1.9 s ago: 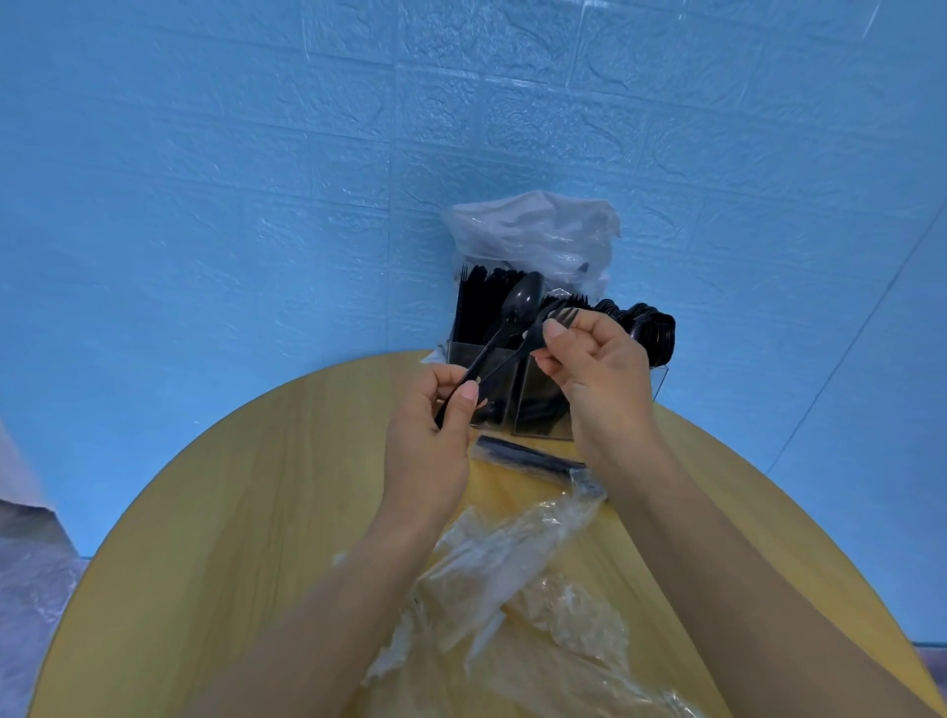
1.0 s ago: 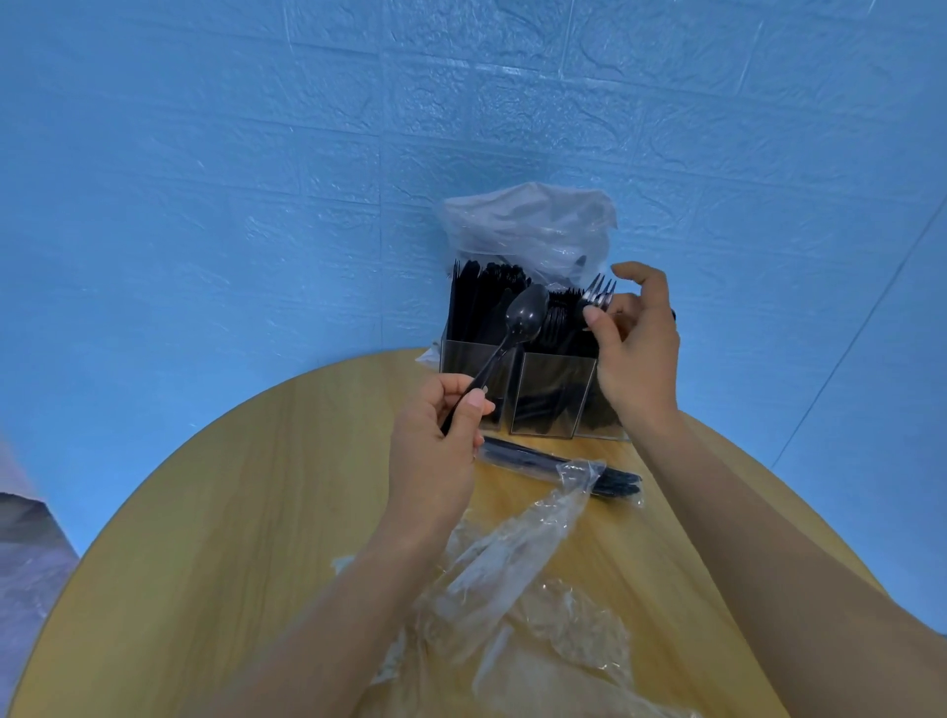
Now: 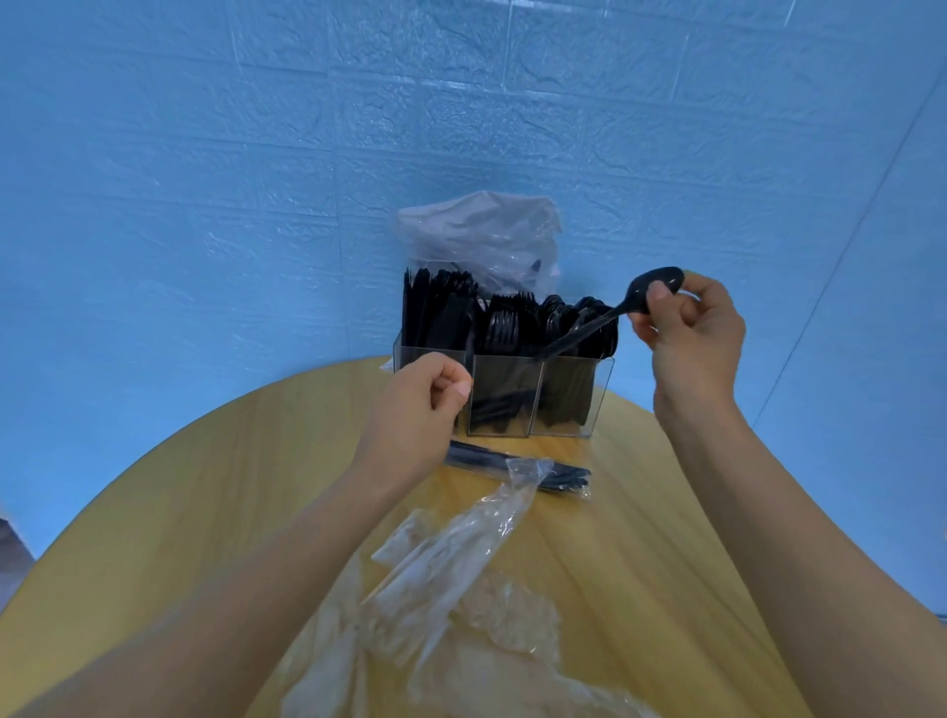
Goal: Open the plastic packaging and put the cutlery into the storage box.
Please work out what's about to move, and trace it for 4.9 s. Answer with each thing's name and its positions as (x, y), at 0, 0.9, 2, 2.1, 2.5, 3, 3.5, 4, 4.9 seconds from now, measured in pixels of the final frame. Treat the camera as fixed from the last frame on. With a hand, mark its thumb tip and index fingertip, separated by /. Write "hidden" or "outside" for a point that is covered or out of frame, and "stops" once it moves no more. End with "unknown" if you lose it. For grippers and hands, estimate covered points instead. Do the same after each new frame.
black plastic spoon: (610, 315) (579, 339) hidden hidden hidden hidden hidden hidden hidden
clear plastic cutlery wrapper: (516, 468) (516, 468) (532, 419) (526, 408) (480, 435) (482, 436) (486, 430) (473, 418) (494, 432)
left hand: (462, 378)/(472, 384) (526, 385)/(550, 335) (442, 440)/(447, 424) (451, 439)/(453, 420) (411, 419)/(427, 423) (412, 418)/(426, 424) (395, 404)/(393, 421) (363, 392)/(371, 415) (417, 430)/(422, 429)
right hand: (656, 287)/(666, 279) (572, 340)/(582, 316) (561, 440)/(566, 438) (556, 433)/(563, 430) (504, 458)/(510, 446) (516, 457)/(523, 455) (537, 445)/(536, 442) (525, 450)/(534, 444) (579, 412)/(578, 420)

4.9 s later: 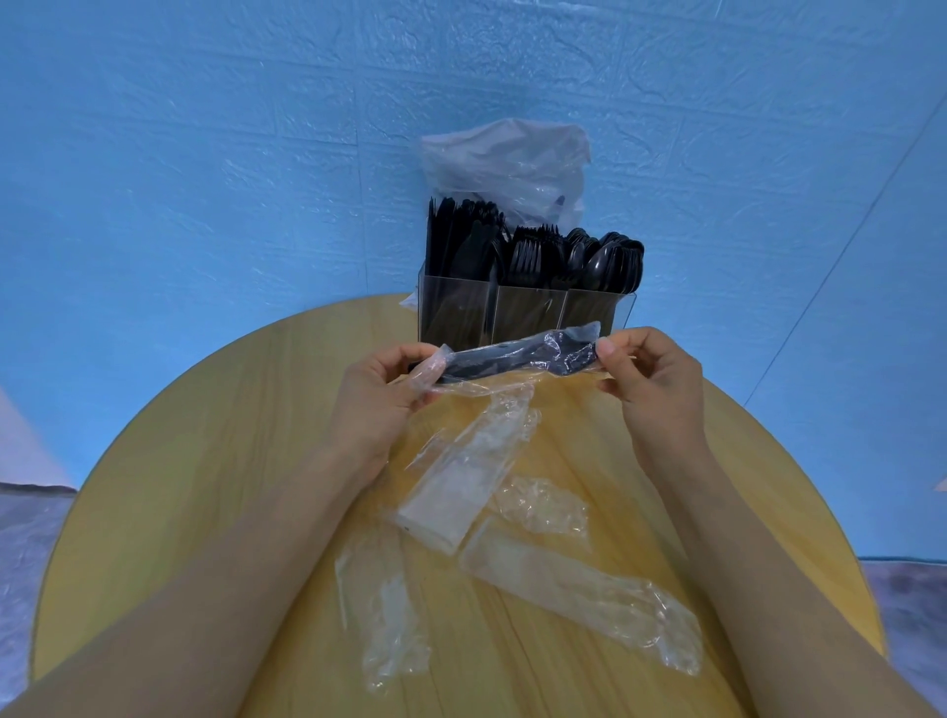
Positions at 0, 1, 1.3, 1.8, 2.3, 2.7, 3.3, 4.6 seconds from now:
black plastic knife: hidden hidden hidden (465, 272) (530, 289) (532, 271) (510, 246) (465, 230)
black plastic fork: hidden (525, 374) (490, 360) (465, 290) (508, 315) (514, 303) (494, 290) (402, 285)
clear plastic cutlery wrapper: (518, 358) (531, 369) (565, 349) (545, 367) (539, 379) stops
left hand: (445, 353)/(449, 353) (453, 370)/(465, 357) (430, 359)/(435, 337) (394, 316)/(394, 294) (446, 334)/(450, 313) (464, 326)/(469, 299) (467, 313)/(481, 327) (378, 321)/(389, 317)
right hand: (602, 340)/(601, 347) (626, 340)/(621, 346) (691, 346)/(688, 346) (642, 366)/(627, 359) (599, 277)/(582, 278) (596, 225)/(585, 244) (557, 187)/(547, 206) (475, 240)/(471, 215)

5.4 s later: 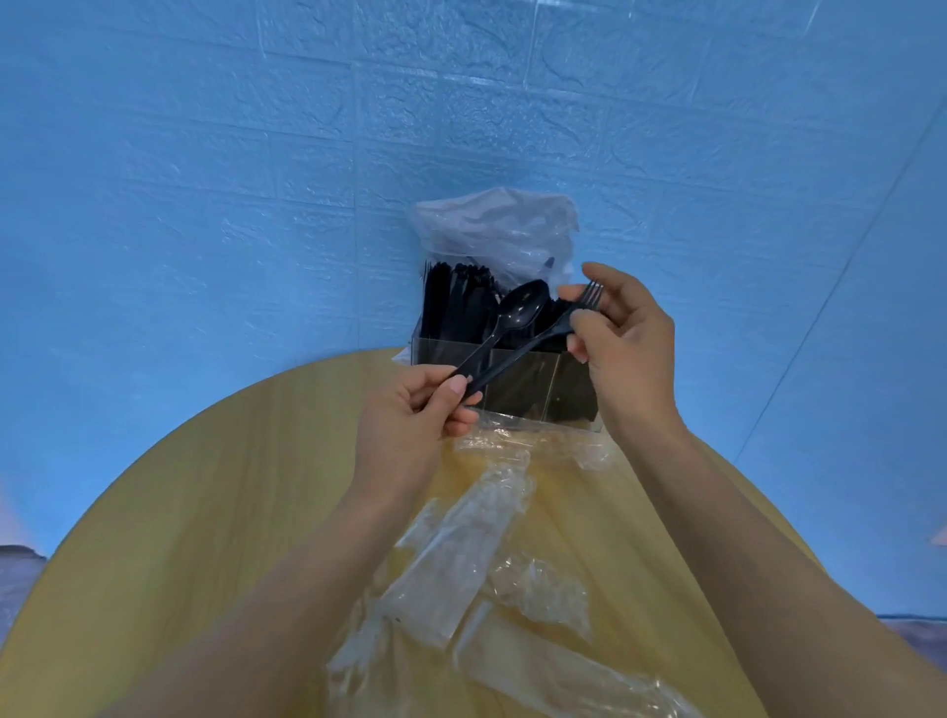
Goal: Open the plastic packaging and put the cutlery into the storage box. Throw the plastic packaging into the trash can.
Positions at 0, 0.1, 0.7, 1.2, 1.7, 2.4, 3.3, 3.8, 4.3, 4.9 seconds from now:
black plastic fork: (530, 346) (534, 344) (579, 311) (544, 321) hidden hidden hidden hidden hidden hidden
black plastic spoon: (490, 342) (493, 344) (475, 345) (474, 342) (556, 340) (673, 297) (600, 333) hidden hidden hidden
clear plastic cutlery wrapper: (533, 441) (533, 441) (533, 441) (533, 441) (533, 441) (533, 441) (533, 441) (531, 447) (604, 444) (522, 615)
bunch of empty clear plastic wrappers: (456, 585) (456, 585) (456, 585) (456, 585) (456, 585) (456, 585) (456, 585) (471, 566) (495, 549) (419, 574)
left hand: (458, 379)/(468, 372) (464, 379)/(476, 375) (449, 387)/(458, 380) (449, 387)/(457, 378) (514, 375)/(530, 383) (559, 374)/(577, 326) (535, 381)/(566, 327) (527, 491)/(485, 438) (517, 520)/(487, 518) (407, 553)/(354, 597)
right hand: (576, 317)/(579, 271) (575, 307)/(579, 275) (575, 272)/(617, 259) (540, 309)/(542, 292) (592, 303)/(575, 272) (684, 256)/(731, 257) (593, 325)/(605, 306) (551, 447)/(547, 433) (644, 487)/(638, 491) (528, 669)/(535, 531)

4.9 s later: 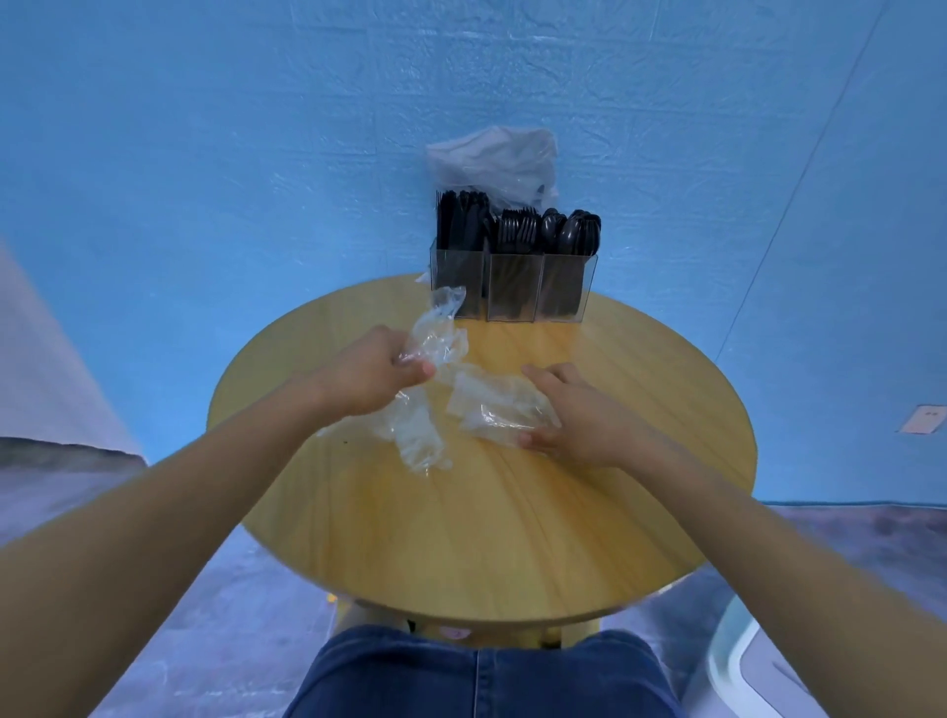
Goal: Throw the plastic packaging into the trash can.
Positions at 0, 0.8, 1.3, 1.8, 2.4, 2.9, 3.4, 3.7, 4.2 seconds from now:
clear plastic cutlery wrapper: (511, 407) (529, 394) (516, 370) (503, 365) (529, 362) (794, 415) outside (876, 712) (783, 716)
bunch of empty clear plastic wrappers: (444, 388) (481, 408) (502, 378) (495, 360) (517, 349) (825, 406) outside (897, 707) (799, 711)
gray trash can lid: (777, 678) (777, 678) (777, 678) (777, 678) (777, 678) (777, 678) (777, 678) (777, 678) (817, 646)
left hand: (435, 361)/(406, 375) (443, 423)/(446, 435) (517, 376)/(508, 381) (503, 381)/(514, 380) (532, 342)/(525, 333) (781, 348)/(792, 350) (892, 642)/(892, 628) (809, 665)/(814, 659) (767, 672)/(788, 653)
right hand: (514, 433)/(520, 363) (540, 407)/(548, 420) (519, 397)/(515, 417) (494, 399)/(495, 356) (487, 362)/(511, 316) (815, 404)/(828, 380) outside (919, 711)/(928, 689) outside/(844, 702)

